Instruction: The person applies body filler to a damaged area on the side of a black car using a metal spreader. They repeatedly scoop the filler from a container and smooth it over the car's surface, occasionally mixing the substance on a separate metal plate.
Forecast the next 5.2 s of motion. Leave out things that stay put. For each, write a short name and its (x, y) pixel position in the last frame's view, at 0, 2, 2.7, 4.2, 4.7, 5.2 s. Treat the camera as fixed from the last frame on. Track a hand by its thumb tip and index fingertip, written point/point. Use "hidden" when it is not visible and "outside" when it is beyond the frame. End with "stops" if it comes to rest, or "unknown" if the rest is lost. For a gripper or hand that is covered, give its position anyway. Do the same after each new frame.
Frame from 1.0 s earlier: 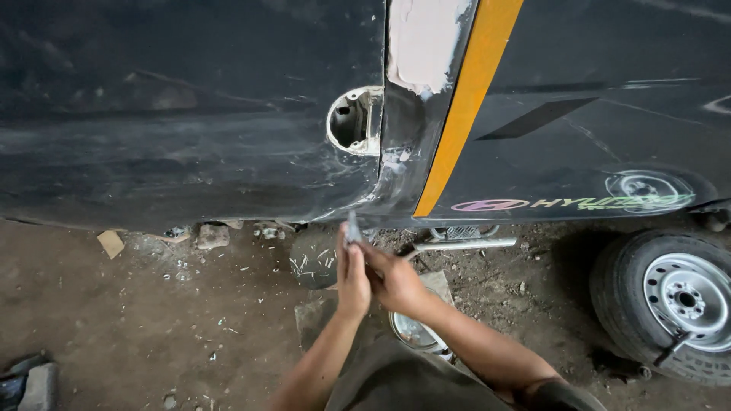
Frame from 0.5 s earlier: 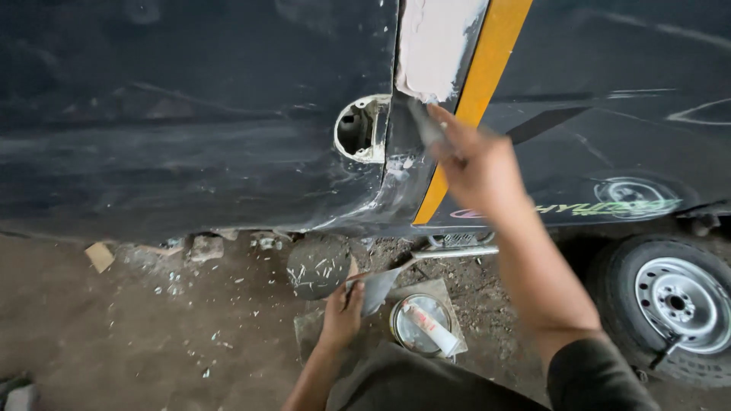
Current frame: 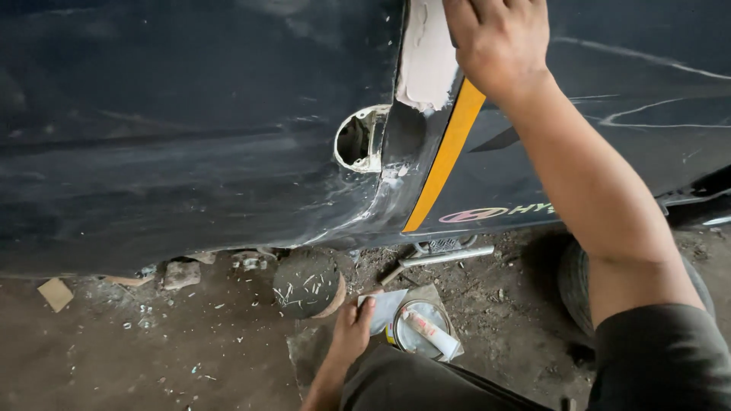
small square metal spreader: (385, 309) (382, 299) (380, 297) (369, 317) (349, 323) (350, 330)
large angular metal spreader: hidden hidden (369, 332) (366, 250) hidden hidden
left hand: (371, 300)/(378, 293) (368, 291)/(377, 287) (328, 309)/(364, 285) (362, 321)/(370, 330) (348, 331)/(348, 332) (349, 335)/(352, 333)

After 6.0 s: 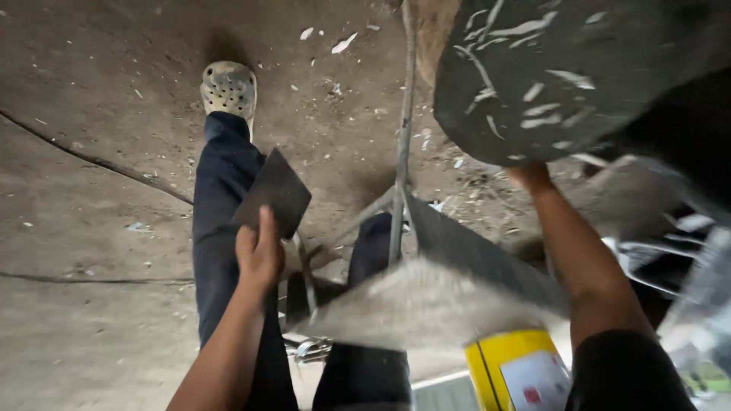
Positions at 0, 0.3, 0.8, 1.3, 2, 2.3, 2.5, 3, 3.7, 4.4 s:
small square metal spreader: (274, 196) (270, 195) (214, 237) (117, 316) outside outside outside outside outside outside
large angular metal spreader: hidden (489, 189) (333, 397) (229, 393) outside outside outside outside outside outside
left hand: (266, 209)/(277, 229) (261, 193)/(262, 216) (200, 229)/(209, 232) (93, 324)/(116, 295) outside outside outside unknown
right hand: (500, 149)/(506, 131) (509, 198)/(513, 200) (361, 373)/(361, 376) (254, 403)/(259, 403) outside outside outside outside outside outside

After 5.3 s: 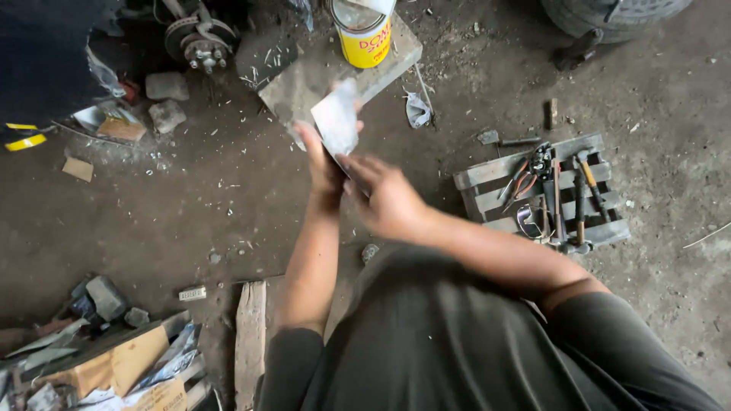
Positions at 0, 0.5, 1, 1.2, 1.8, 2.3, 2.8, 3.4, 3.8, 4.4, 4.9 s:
small square metal spreader: (337, 119) (367, 130) (400, 163) (356, 138) (382, 152) (404, 174) (419, 114) (405, 106) (462, 89) (372, 140) (375, 181)
large angular metal spreader: (348, 174) (388, 105) (446, 56) (408, 186) (401, 195) (432, 201) (376, 127) (381, 100) (420, 133) (330, 156) (314, 154)
left hand: (300, 125)/(338, 89) (362, 139)/(361, 111) (387, 170)/(392, 164) (351, 148)/(352, 129) (367, 151)/(369, 148) (393, 164)/(392, 162) (396, 136)/(395, 122) (424, 151)/(394, 94) (398, 245)/(402, 245) (332, 175)/(344, 130) (300, 180)/(312, 121)
right hand: (358, 169)/(354, 152) (388, 125)/(383, 123) (466, 56)/(494, 17) (417, 162)/(411, 130) (396, 161)/(399, 161) (419, 175)/(430, 173) (418, 148)/(409, 122) (411, 127)/(406, 139) (475, 111)/(459, 104) (390, 158)/(369, 153) (386, 206)/(403, 190)

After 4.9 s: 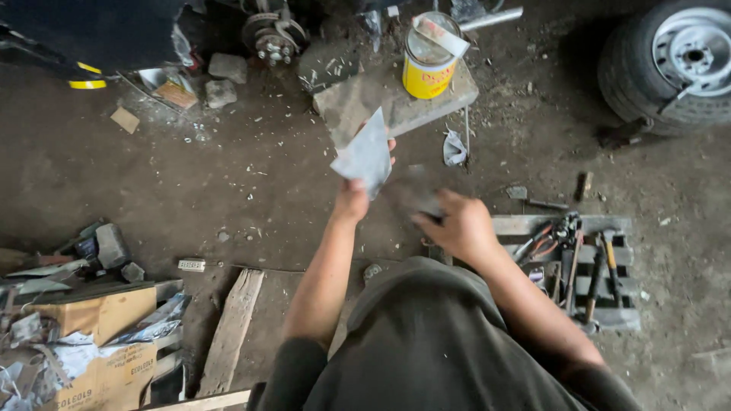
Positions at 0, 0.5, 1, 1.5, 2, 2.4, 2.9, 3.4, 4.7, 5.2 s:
small square metal spreader: (415, 194) (404, 162) (387, 168) (372, 180) (392, 184) (434, 136) (435, 181) (454, 203) (418, 156) (454, 186)
large angular metal spreader: (367, 154) (380, 153) (376, 133) (372, 140) (374, 146) (390, 176) (393, 155) (450, 191) (443, 124) (475, 129)
left hand: (352, 174)/(370, 124) (377, 175)/(387, 132) (366, 163)/(377, 135) (338, 160)/(375, 119) (381, 160)/(376, 132) (390, 181)/(392, 168) (390, 160)/(391, 159) (448, 174)/(444, 146) (552, 181)/(557, 128) (453, 130)/(434, 109)
right hand: (420, 220)/(439, 208) (400, 174)/(397, 159) (388, 170)/(384, 153) (379, 201)/(366, 160) (384, 177)/(388, 144) (455, 127)/(472, 97) (433, 187)/(434, 177) (450, 197)/(444, 187) (471, 134)/(461, 129) (472, 157)/(468, 138)

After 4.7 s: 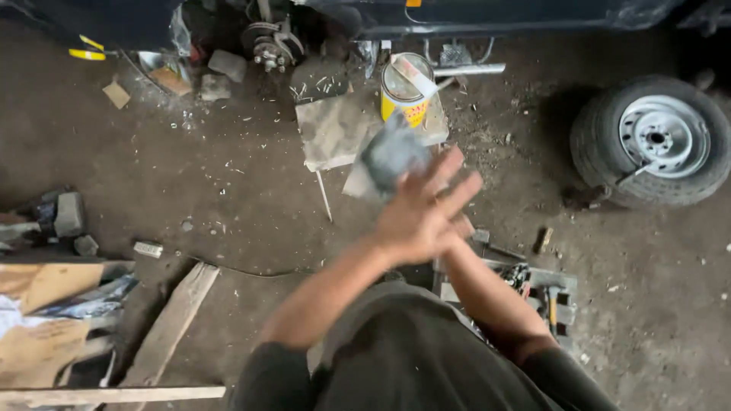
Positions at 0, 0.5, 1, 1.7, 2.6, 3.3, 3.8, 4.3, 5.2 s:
small square metal spreader: (368, 180) (389, 216) (372, 188) (463, 276) (435, 209) (415, 162) (418, 166) (375, 209) (380, 146)
large angular metal spreader: (395, 154) (412, 167) (364, 150) (348, 157) hidden (361, 171) (385, 184) (336, 242) (330, 162)
round metal can lid: (408, 78) (408, 78) (408, 78) (408, 78) (408, 78) (385, 81) (392, 112) (350, 179) (351, 183)
white hardener tube: (415, 75) (415, 75) (415, 75) (415, 75) (415, 75) (388, 81) (397, 111) (356, 180) (362, 193)
left hand: (467, 229)/(475, 181) (389, 164)/(373, 142) (359, 153)/(358, 152) (349, 167)/(346, 169) (349, 237)/(340, 250) (350, 155)/(353, 152) (382, 158)/(388, 160) (331, 219)/(336, 226) (344, 145)/(343, 132)
right hand: (418, 169)/(413, 162) (408, 192)/(410, 173) (384, 174)/(380, 164) (442, 259)/(441, 258) (437, 197)/(432, 204) (406, 143)/(416, 129) (413, 147)/(425, 135) (365, 193)/(372, 180) (365, 127)/(353, 130)

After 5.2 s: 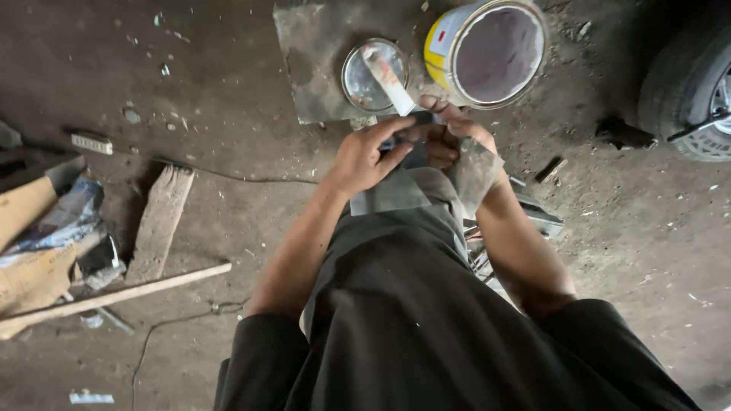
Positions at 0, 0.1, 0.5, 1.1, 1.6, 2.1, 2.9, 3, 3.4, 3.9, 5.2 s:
small square metal spreader: (475, 175) (476, 181) (471, 208) (488, 223) (513, 164) (537, 95) (470, 74) (463, 72) (440, 65) (515, 50) (631, 97)
large angular metal spreader: (388, 186) (392, 186) (395, 200) (298, 241) (271, 254) (331, 115) (433, 59) (433, 62) (426, 68) (431, 22) (537, 50)
left hand: (411, 147)/(412, 119) (416, 147)/(418, 131) (414, 146)/(411, 148) (326, 209)/(329, 217) (276, 217)/(270, 233) (316, 120)/(313, 111) (408, 44)/(421, 42) (408, 46)/(419, 44) (402, 51)/(412, 47) (393, 6)/outside (524, 6)/(530, 8)
right hand: (456, 126)/(426, 101) (460, 132)/(430, 108) (456, 165)/(427, 138) (489, 184)/(477, 188) (525, 163)/(528, 148) (553, 106)/(551, 96) (437, 54)/(438, 53) (434, 60)/(435, 56) (451, 57)/(452, 54) (533, 75)/(528, 47) (646, 135)/(663, 122)

